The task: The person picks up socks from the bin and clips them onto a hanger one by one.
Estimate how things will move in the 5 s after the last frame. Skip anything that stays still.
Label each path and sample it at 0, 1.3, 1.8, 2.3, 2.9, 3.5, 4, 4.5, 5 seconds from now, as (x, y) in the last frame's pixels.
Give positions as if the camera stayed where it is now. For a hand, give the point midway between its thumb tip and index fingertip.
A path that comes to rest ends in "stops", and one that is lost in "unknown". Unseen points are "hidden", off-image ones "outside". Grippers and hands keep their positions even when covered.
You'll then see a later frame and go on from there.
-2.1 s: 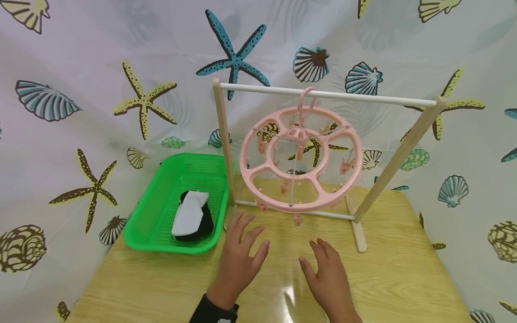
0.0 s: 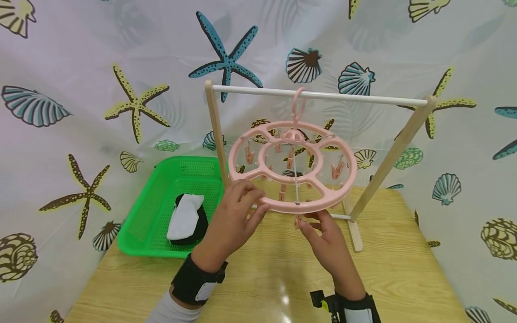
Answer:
left hand: (268, 201) (266, 203) (258, 201) (200, 182) (193, 202) (193, 194) (192, 191) (195, 201) (199, 194)
right hand: (300, 210) (295, 220) (297, 218) stops

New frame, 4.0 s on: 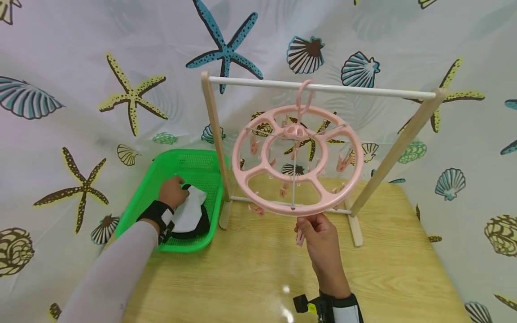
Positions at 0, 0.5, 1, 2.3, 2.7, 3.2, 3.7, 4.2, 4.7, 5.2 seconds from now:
plain white sock: (189, 211) (192, 211) (192, 210) (268, 248) (289, 258) (291, 256) (284, 254) (263, 242) stops
left hand: (191, 185) (193, 195) (197, 188) (272, 234) (290, 244) (294, 237) (285, 233) (283, 207) (283, 210) (276, 206)
right hand: (298, 216) (299, 216) (299, 216) (298, 215) (298, 217) (298, 219) (294, 221) (293, 220) (293, 220) (309, 221)

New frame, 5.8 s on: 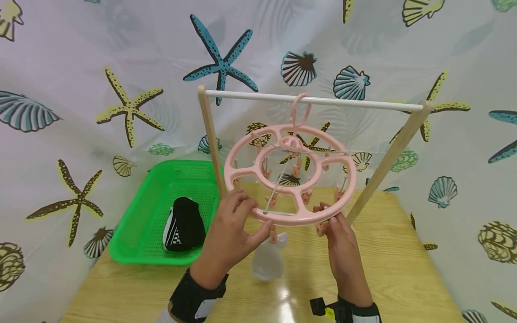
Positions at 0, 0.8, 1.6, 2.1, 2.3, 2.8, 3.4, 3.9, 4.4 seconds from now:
plain black sock: (189, 223) (189, 223) (189, 223) (189, 223) (189, 223) (197, 223) (202, 214) (211, 217) (220, 236)
left hand: (265, 214) (261, 212) (206, 192) (199, 189) (192, 196) (192, 202) (206, 193) (214, 203) (229, 230)
right hand: (324, 207) (308, 227) (307, 227) stops

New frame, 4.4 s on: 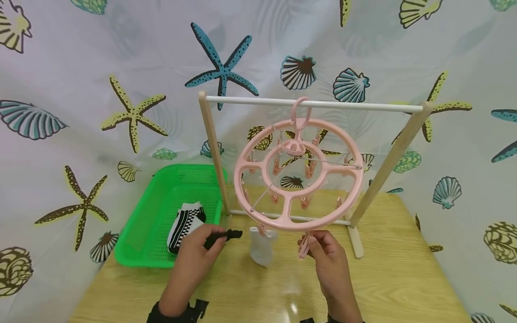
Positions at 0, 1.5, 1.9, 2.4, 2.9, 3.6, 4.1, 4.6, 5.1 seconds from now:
pink round clip hanger: (298, 170) (296, 170) (295, 170) (295, 169) (296, 168) (294, 169) (293, 170) (290, 171) (285, 171)
plain black sock: (220, 238) (288, 270) (289, 266) (268, 251) stops
left hand: (231, 232) (289, 249) (290, 245) (282, 236) (281, 218) (278, 220) (272, 215) (266, 215) (259, 213)
right hand: (306, 230) (301, 231) (299, 230) (302, 228) (300, 228) (300, 232) (307, 232) (322, 233) (330, 213)

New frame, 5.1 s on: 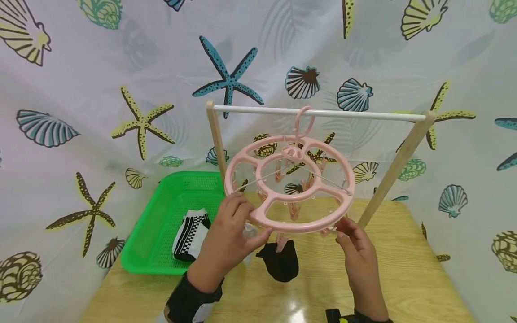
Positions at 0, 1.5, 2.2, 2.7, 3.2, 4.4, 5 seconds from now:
black and white checkered sock: (191, 235) (191, 235) (191, 235) (191, 235) (191, 235) (210, 207) (220, 211)
left hand: (264, 219) (258, 219) (238, 210) (202, 199) (191, 219) (206, 195) (216, 207)
right hand: (335, 220) (318, 233) (318, 235) stops

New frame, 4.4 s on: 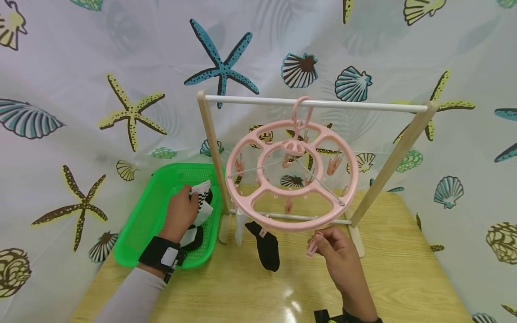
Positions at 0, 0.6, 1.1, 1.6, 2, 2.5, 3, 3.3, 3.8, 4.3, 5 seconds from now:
black and white checkered sock: (202, 203) (212, 207) (229, 238) (288, 276) (301, 268) (302, 266) (300, 264) (296, 270) stops
left hand: (200, 189) (210, 201) (243, 243) (283, 262) (297, 257) (298, 251) (295, 250) (287, 243) (287, 222) (283, 219) (278, 215)
right hand: (314, 232) (313, 232) (310, 232) (308, 232) (308, 233) (307, 232) (303, 232) (302, 233) (300, 232) (298, 227) (334, 219)

